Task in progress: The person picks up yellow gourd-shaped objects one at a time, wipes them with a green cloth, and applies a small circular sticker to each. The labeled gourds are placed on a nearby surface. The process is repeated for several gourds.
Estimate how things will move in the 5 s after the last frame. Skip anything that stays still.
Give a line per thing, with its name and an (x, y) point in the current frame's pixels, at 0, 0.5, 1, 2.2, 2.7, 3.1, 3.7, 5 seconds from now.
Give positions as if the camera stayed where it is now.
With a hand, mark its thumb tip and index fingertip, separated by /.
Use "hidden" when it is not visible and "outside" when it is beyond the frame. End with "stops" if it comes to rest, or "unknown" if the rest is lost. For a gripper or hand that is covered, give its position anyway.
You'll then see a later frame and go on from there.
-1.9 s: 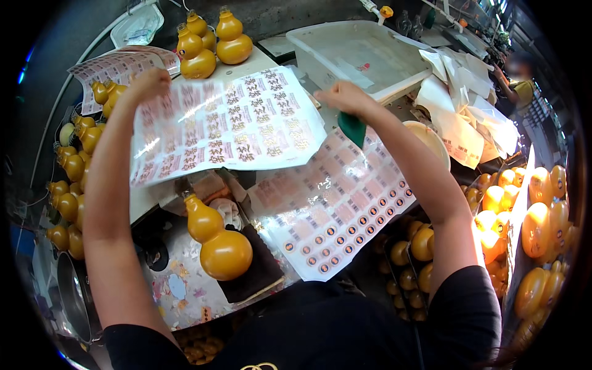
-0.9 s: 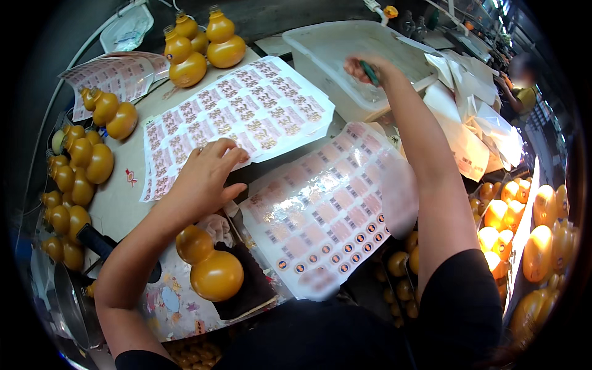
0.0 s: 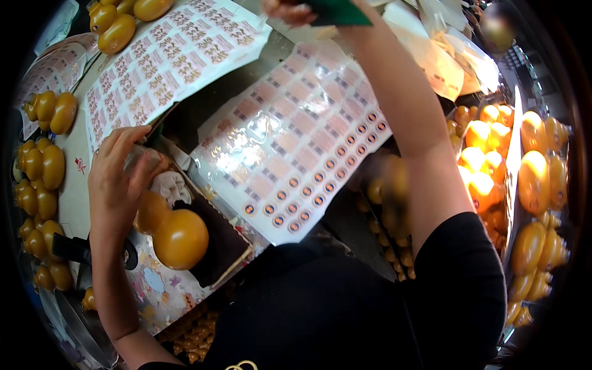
yellow gourd-shaped bottle: (173, 231) (173, 231) (173, 231) (173, 231) (173, 231) (173, 231) (161, 219) (161, 218)
green squeegee card: (339, 13) (398, 144) (391, 65) hidden (349, 116) (360, 69) (297, 138) (246, 224)
barcode label decal: hidden hidden hidden hidden hidden hidden (236, 116) (176, 223)
left hand: (144, 155)/(144, 132) (172, 281)/(165, 264) (172, 265)/(169, 257) (188, 299)/(187, 293) (162, 264)/(155, 253) (171, 256)/(148, 237) (195, 234)/(156, 220) (171, 241)/(145, 206)
right hand: outside/(273, 11) (400, 108)/(383, 118) (371, 25)/(354, 23) (308, 199)/(290, 186) (334, 81)/(335, 67) (338, 54)/(345, 50) (244, 109)/(243, 105) (175, 225)/(184, 178)

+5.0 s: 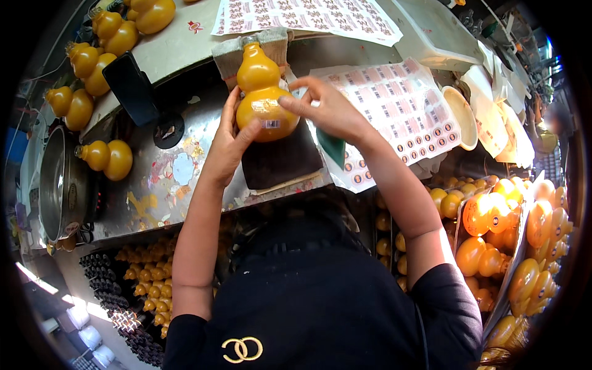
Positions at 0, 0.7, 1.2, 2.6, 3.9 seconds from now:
green squeegee card: (332, 146) (320, 158) (319, 165) (319, 165) (294, 135)
right hand: (281, 106)/(293, 88) (278, 117)/(284, 108) (278, 126)/(287, 99) (277, 122)/(287, 104) (294, 138)/(299, 129)

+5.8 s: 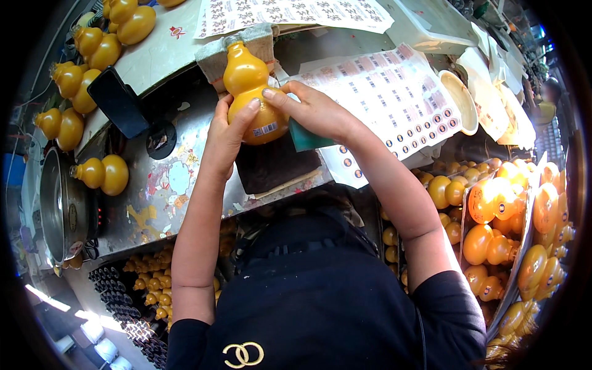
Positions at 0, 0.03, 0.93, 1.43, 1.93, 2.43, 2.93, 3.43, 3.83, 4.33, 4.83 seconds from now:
yellow gourd-shaped bottle: (253, 98) (254, 98) (255, 98) (254, 98) (254, 96) (254, 97) (254, 98) (255, 98) (253, 98) (254, 96) (256, 110)
green squeegee card: (307, 137) (307, 139) (307, 146) (306, 147) (296, 160) (302, 152) (304, 148) (302, 149) (296, 106) (290, 129) (253, 91)
left hand: (253, 100)/(243, 93) (255, 100)/(243, 93) (238, 106)/(236, 93) (244, 97)/(240, 88) (247, 112)/(229, 88) (242, 102)/(233, 86) (234, 97)/(234, 85) (243, 83)/(241, 80) (237, 94)/(242, 82) (247, 117)/(231, 93) (250, 123)/(228, 94)
right hand: (265, 99)/(282, 95) (265, 99)/(283, 95) (279, 95)/(278, 95) (265, 95)/(278, 101) (271, 104)/(282, 90) (269, 97)/(277, 94) (277, 91)/(273, 95) (278, 91)/(271, 96) (296, 115)/(294, 100) (290, 140)/(288, 121) (256, 94)/(238, 73)

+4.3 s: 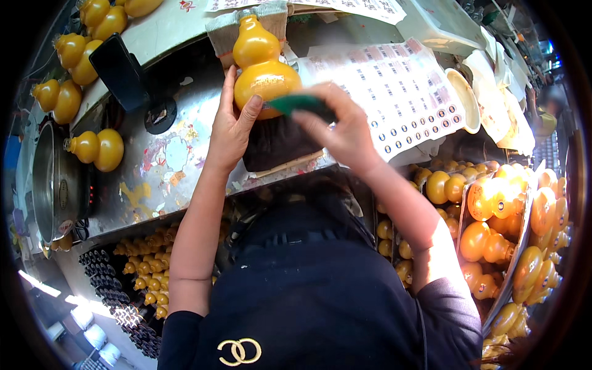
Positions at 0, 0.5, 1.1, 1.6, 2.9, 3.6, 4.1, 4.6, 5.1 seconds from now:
yellow gourd-shaped bottle: (264, 72) (264, 86) (263, 73) (264, 70) (264, 79) stops
green squeegee card: (300, 105) (264, 64) (306, 87) (319, 78) (317, 143) (309, 143) (306, 140) (307, 102) (290, 65)
left hand: (256, 91)/(239, 68) (258, 97)/(236, 69) (260, 81)/(237, 56) (254, 68)/(242, 54) (263, 99)/(230, 63) (269, 108)/(236, 65) (277, 112)/(238, 60) (275, 99)/(232, 56) (269, 99)/(233, 58)
right hand: (299, 117)/(298, 97) (268, 67)/(251, 45) (301, 82)/(323, 66) (308, 74)/(322, 56) (292, 95)/(295, 100) (282, 103)/(297, 99) (285, 102)/(296, 98) (308, 103)/(316, 86) (290, 62)/(288, 43)

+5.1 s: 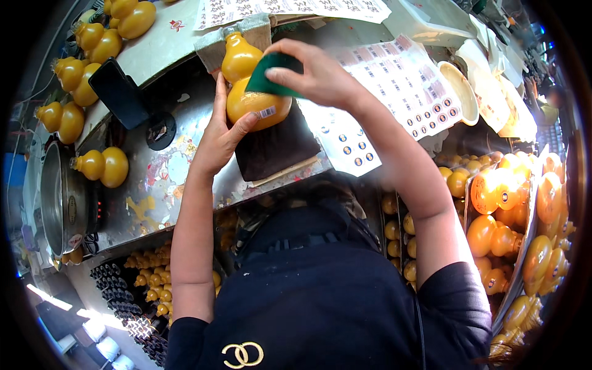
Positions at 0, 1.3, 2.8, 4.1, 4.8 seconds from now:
green squeegee card: (273, 76) (429, 88) (339, 97) (319, 142) (317, 147)
gold character decal: hidden hidden (274, 112) (257, 100) (253, 101)
left hand: (257, 111)/(221, 74) (261, 127)/(226, 86) (239, 129)/(219, 82) (240, 111)/(230, 88) (240, 112)/(227, 90)
right hand: (273, 73)/(269, 55) (419, 59)/(424, 52) (277, 111)/(224, 96) (274, 95)/(273, 89) (270, 101)/(271, 98)

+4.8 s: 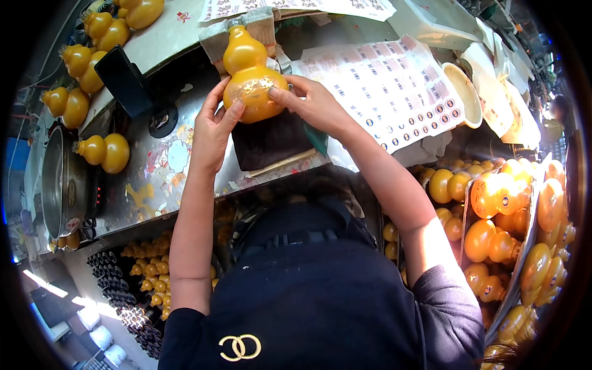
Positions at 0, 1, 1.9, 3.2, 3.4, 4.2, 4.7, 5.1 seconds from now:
green squeegee card: (316, 141) (314, 142) (326, 103) (310, 120) (312, 117) (312, 126) (310, 121) (316, 132)
left hand: (242, 100)/(230, 80) (243, 103)/(230, 80) (244, 103)/(233, 79) (252, 87)/(236, 74) (246, 86)/(239, 75) (238, 89)/(238, 77) (235, 82)/(244, 78) (249, 97)/(234, 75)
right hand: (272, 91)/(274, 90) (270, 98)/(279, 85) (341, 66)/(313, 78) (272, 80)/(284, 76) (268, 78)/(274, 85) (278, 80)/(277, 87) (273, 68)/(272, 93) (276, 85)/(281, 78)

